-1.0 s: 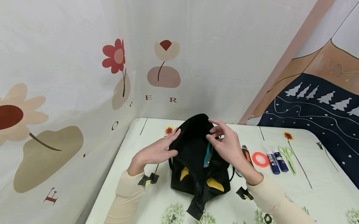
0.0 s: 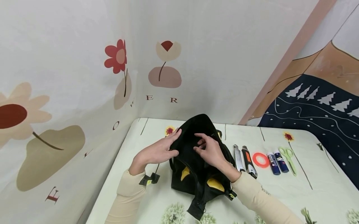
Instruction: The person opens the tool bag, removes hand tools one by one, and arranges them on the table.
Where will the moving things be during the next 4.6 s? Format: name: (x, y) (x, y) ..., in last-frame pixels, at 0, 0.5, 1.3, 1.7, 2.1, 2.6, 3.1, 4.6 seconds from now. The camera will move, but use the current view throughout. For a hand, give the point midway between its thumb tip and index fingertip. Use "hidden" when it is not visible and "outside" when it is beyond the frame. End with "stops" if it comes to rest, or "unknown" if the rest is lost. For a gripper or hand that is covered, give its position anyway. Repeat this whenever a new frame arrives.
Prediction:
teal utility knife: hidden hidden hidden (201, 157) (200, 154) (199, 151) (197, 152) (202, 147)
right hand: (190, 142) (191, 144) (189, 148) (191, 149) (192, 150) (193, 150) (191, 152) (196, 140)

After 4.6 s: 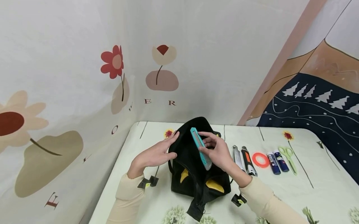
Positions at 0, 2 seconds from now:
teal utility knife: (201, 149) (267, 144)
right hand: (194, 141) (262, 134)

